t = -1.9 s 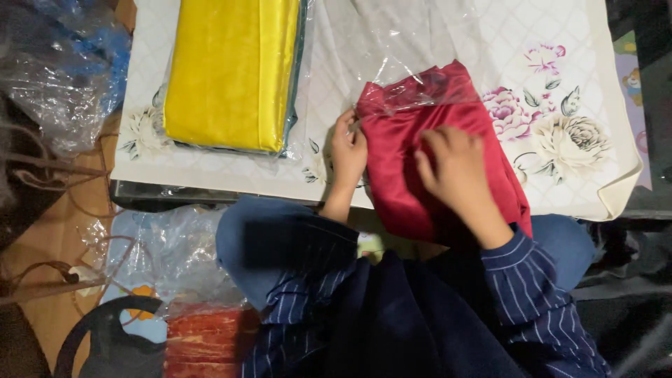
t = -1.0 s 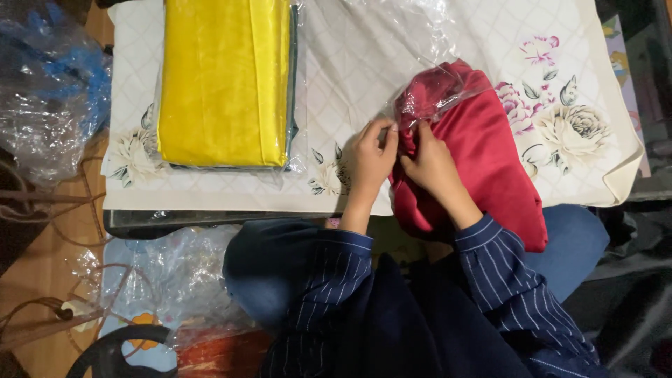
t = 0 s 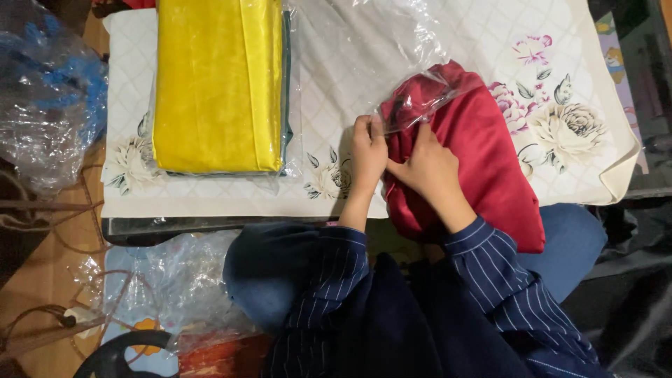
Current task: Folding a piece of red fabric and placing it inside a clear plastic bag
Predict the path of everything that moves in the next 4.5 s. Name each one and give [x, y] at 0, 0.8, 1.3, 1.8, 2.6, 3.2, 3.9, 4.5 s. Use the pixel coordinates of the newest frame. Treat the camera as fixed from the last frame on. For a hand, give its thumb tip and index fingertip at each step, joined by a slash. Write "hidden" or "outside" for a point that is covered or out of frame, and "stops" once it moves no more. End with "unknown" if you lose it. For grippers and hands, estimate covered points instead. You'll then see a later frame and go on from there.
red satin fabric: [462, 158] [468, 155] [460, 154] [457, 152] [449, 158] [455, 146] [447, 143] [429, 148]
clear plastic bag: [378, 55] [376, 53] [361, 54] [374, 50] [380, 46] [397, 31] [412, 30] [388, 43]
left hand: [375, 119]/[377, 123] [395, 146]/[383, 126] [392, 139]/[383, 129] [401, 149]/[397, 132] [469, 69]/[471, 55] [504, 78]/[510, 66] [502, 98]/[512, 82] [414, 115]/[420, 102]
right hand: [384, 162]/[421, 137] [415, 140]/[420, 141] [391, 146]/[408, 119] [408, 175]/[397, 148] [462, 100]/[465, 98] [483, 118]/[490, 125] [483, 117]/[489, 121] [462, 114]/[474, 115]

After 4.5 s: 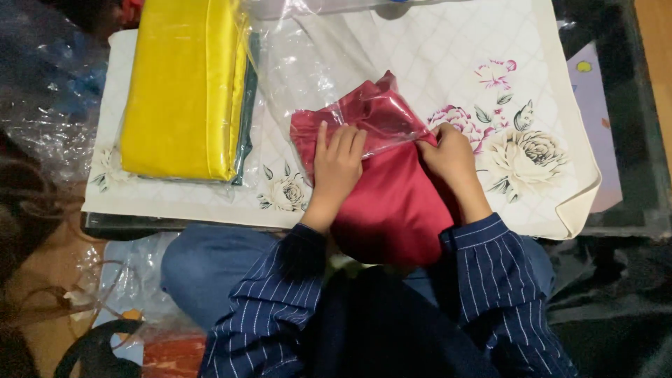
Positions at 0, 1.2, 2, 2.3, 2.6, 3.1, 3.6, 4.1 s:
left hand: [359, 141]/[365, 129] [362, 165]/[346, 141] [363, 153]/[362, 141] [355, 165]/[358, 153] [351, 168]/[355, 165] [353, 170]/[347, 160] [352, 164]/[351, 168] [373, 178]/[373, 195]
right hand: [419, 142]/[432, 142] [387, 149]/[377, 142] [387, 144]/[380, 133] [391, 139]/[385, 137] [388, 138]/[384, 137] [395, 133]/[390, 133] [392, 133]/[388, 134] [393, 133]/[392, 140]

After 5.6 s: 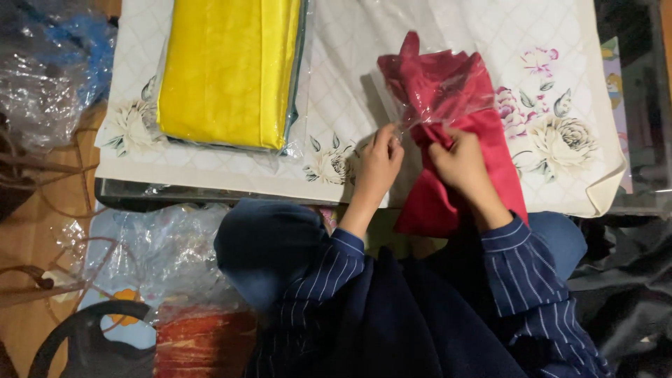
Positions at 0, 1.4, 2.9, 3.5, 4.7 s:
red satin fabric: [457, 142] [447, 137] [446, 129] [457, 124] [454, 116]
clear plastic bag: [404, 53] [408, 38] [424, 26] [419, 52] [414, 42]
left hand: [394, 141]/[396, 124] [475, 119]/[501, 85] [424, 112]/[435, 84] [384, 156]/[365, 130] [390, 155]/[385, 134]
right hand: [432, 146]/[428, 143] [482, 119]/[495, 111] [495, 128]/[495, 134] [409, 178]/[423, 164] [427, 169]/[423, 145]

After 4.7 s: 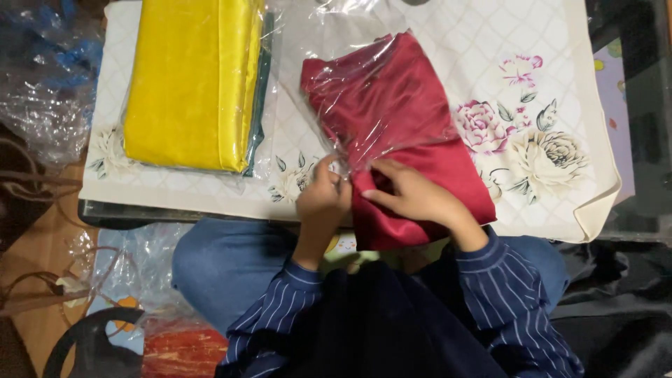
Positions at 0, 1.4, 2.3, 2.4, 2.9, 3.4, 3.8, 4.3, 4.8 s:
red satin fabric: [397, 142] [399, 130] [405, 130] [402, 131] [397, 132] [395, 125] [393, 124] [382, 110] [381, 117]
clear plastic bag: [357, 68] [364, 62] [382, 58] [379, 61] [369, 73] [371, 73] [372, 76] [365, 72] [362, 79]
left hand: [343, 179]/[335, 159] [468, 122]/[475, 116] [375, 159]/[388, 127] [363, 169]/[370, 136] [344, 177]/[340, 167] [339, 172]/[340, 161] [341, 178]/[341, 164] [349, 200]/[346, 189] [355, 184]/[377, 143]
right hand: [371, 195]/[372, 169] [459, 145]/[466, 154] [434, 152]/[439, 109] [426, 160]/[423, 123] [351, 236]/[356, 190] [372, 239]/[353, 182] [377, 214]/[359, 186] [369, 206]/[357, 177] [399, 174]/[408, 133]

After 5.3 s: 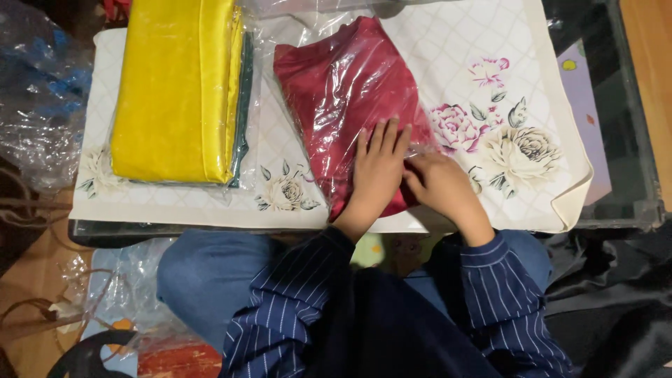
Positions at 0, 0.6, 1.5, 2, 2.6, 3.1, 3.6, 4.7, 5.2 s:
red satin fabric: [359, 118] [361, 112] [353, 113] [363, 118] [358, 114] [353, 108] [352, 101] [341, 101] [353, 114]
clear plastic bag: [341, 89] [343, 83] [341, 90] [353, 100] [344, 99] [343, 97] [343, 87] [337, 92] [347, 109]
left hand: [403, 164]/[409, 126] [438, 127]/[439, 114] [411, 154]/[426, 128] [340, 192]/[317, 175] [329, 198]/[334, 178] [327, 214]/[334, 192] [388, 154]/[394, 138] [447, 145]/[443, 150] [403, 188]/[413, 171]
right hand: [406, 177]/[408, 162] [436, 157]/[444, 162] [425, 146]/[446, 121] [355, 230]/[344, 207] [357, 201]/[334, 178] [345, 204]/[330, 177] [376, 194]/[375, 164] [374, 179]/[375, 146] [368, 187]/[356, 159]

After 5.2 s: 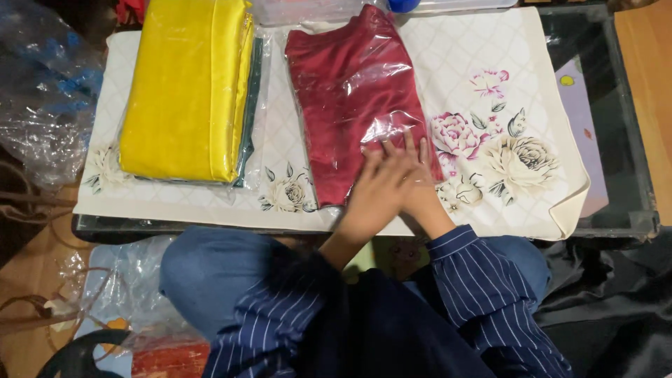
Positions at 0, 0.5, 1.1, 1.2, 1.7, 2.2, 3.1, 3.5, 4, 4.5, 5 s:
red satin fabric: [362, 110] [362, 103] [355, 99] [354, 93] [344, 105] [350, 100] [361, 110] [366, 150] [373, 154] [375, 161] [361, 156]
clear plastic bag: [359, 103] [360, 101] [348, 105] [347, 99] [344, 105] [352, 106] [361, 119] [363, 159] [371, 164] [374, 169] [364, 165]
left hand: [410, 182]/[420, 166] [325, 202]/[324, 175] [324, 215]/[322, 182] [336, 194]/[342, 170] [426, 147]/[431, 141] [448, 164]/[447, 167] [378, 208]/[395, 185] [407, 266]/[415, 232] [364, 115]/[360, 88] [378, 104]/[384, 78] [350, 159]/[328, 136]
right hand: [373, 183]/[363, 154] [344, 203]/[324, 174] [348, 196]/[326, 163] [356, 196]/[332, 158] [380, 173]/[380, 133] [366, 169]/[371, 133] [361, 173]/[357, 143] [356, 160]/[360, 128] [357, 141]/[359, 112] [353, 151]/[365, 124] [390, 189]/[398, 154]

